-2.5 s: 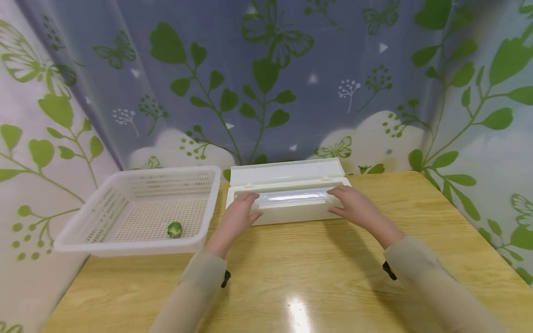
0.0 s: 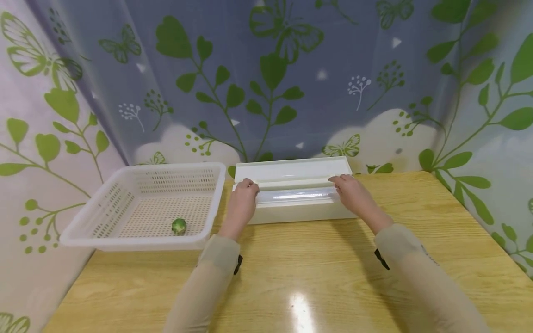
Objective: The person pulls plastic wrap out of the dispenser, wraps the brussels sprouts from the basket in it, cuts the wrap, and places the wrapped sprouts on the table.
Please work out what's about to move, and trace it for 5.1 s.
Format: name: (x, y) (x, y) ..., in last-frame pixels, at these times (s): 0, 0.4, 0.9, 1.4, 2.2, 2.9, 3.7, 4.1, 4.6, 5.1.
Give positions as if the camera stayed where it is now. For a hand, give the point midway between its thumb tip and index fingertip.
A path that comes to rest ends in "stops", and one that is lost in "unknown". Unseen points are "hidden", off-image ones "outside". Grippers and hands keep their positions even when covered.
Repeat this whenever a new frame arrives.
clear plastic wrap sheet: (296, 191) (297, 189) (297, 186) (298, 181) (299, 174) (298, 165) (298, 164) (301, 185) (303, 212) (305, 231)
left hand: (257, 191) (256, 189) (255, 181) (253, 172) (250, 160) (244, 146) (240, 148) (242, 182) (247, 230) (252, 257)
right hand: (331, 185) (335, 184) (336, 175) (339, 167) (346, 151) (352, 135) (360, 141) (366, 172) (364, 223) (358, 252)

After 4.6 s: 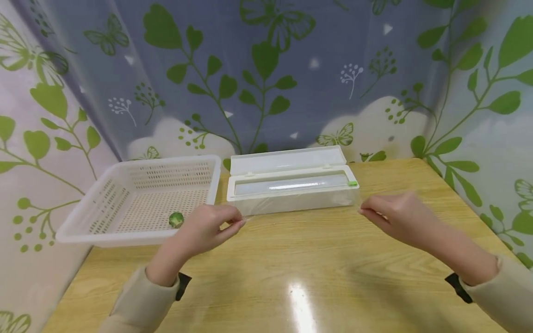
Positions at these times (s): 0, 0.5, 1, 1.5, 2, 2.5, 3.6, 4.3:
clear plastic wrap sheet: (298, 202) (300, 220) (301, 226) (298, 232) (298, 234) (297, 239) stops
left hand: (244, 221) (249, 247) (252, 264) (252, 270) (251, 274) (251, 274) (248, 275) (244, 241)
right hand: (357, 210) (353, 239) (357, 253) (354, 263) (354, 263) (353, 264) (350, 265) (349, 264)

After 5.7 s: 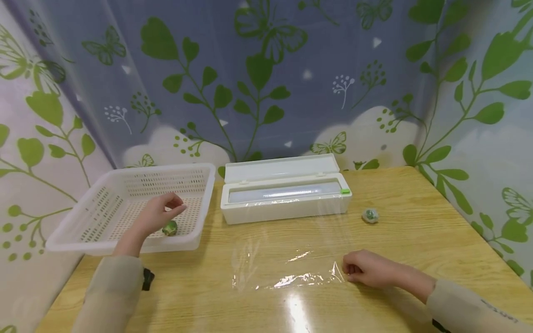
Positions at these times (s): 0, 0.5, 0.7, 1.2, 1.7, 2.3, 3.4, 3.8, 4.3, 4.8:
green brussels sprout: (169, 228) (169, 228) (169, 228) (169, 228) (169, 228) (169, 229) (170, 212) (175, 203) (189, 194) (207, 195)
left hand: (189, 205) (180, 209) (180, 211) (179, 217) (179, 223) (179, 227) (178, 213) (184, 201) (199, 193) (217, 194)

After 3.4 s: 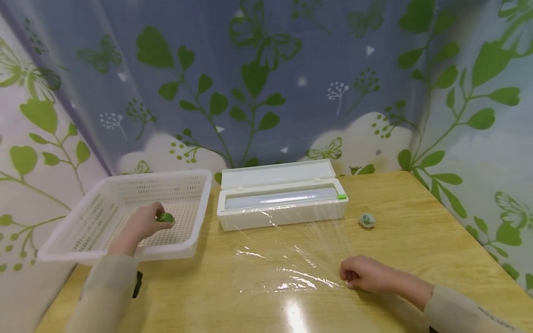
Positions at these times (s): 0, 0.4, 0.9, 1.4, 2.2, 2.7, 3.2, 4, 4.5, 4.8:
green brussels sprout: (166, 219) (172, 209) (186, 200) (205, 201) (241, 209) (262, 217) (278, 234) (288, 257) stops
left hand: (174, 219) (180, 207) (195, 199) (214, 200) (247, 207) (264, 217) (279, 233) (286, 255) stops

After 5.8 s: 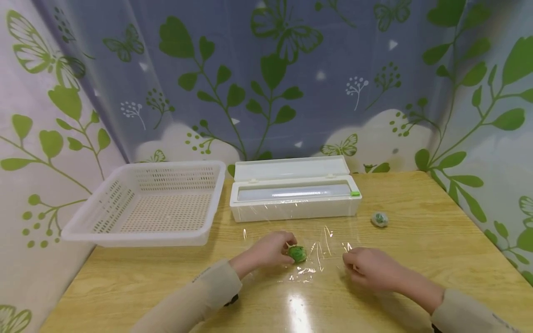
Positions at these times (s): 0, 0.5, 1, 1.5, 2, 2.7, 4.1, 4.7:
green brussels sprout: (297, 253) (296, 254) (296, 254) (296, 251) (295, 245) (293, 240) stops
left hand: (294, 249) (283, 268) (269, 265) (268, 249) (260, 243) (255, 237) (251, 238) (252, 240)
right hand: (348, 266) (343, 246) (344, 236) (343, 234) stops

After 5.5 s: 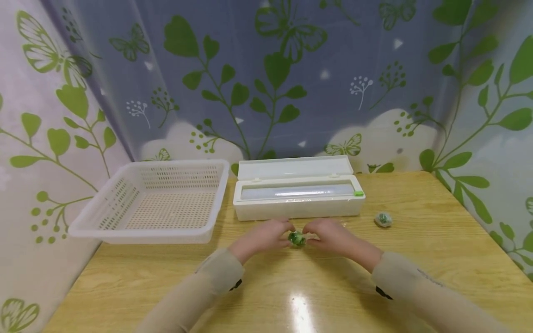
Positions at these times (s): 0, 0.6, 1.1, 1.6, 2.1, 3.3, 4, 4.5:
green brussels sprout: (297, 239) (295, 235) (294, 230) stops
left hand: (292, 235) (293, 232) (292, 229) stops
right hand: (304, 235) (297, 234) (295, 228) (299, 225) (319, 223) (330, 228) (342, 220) (353, 192)

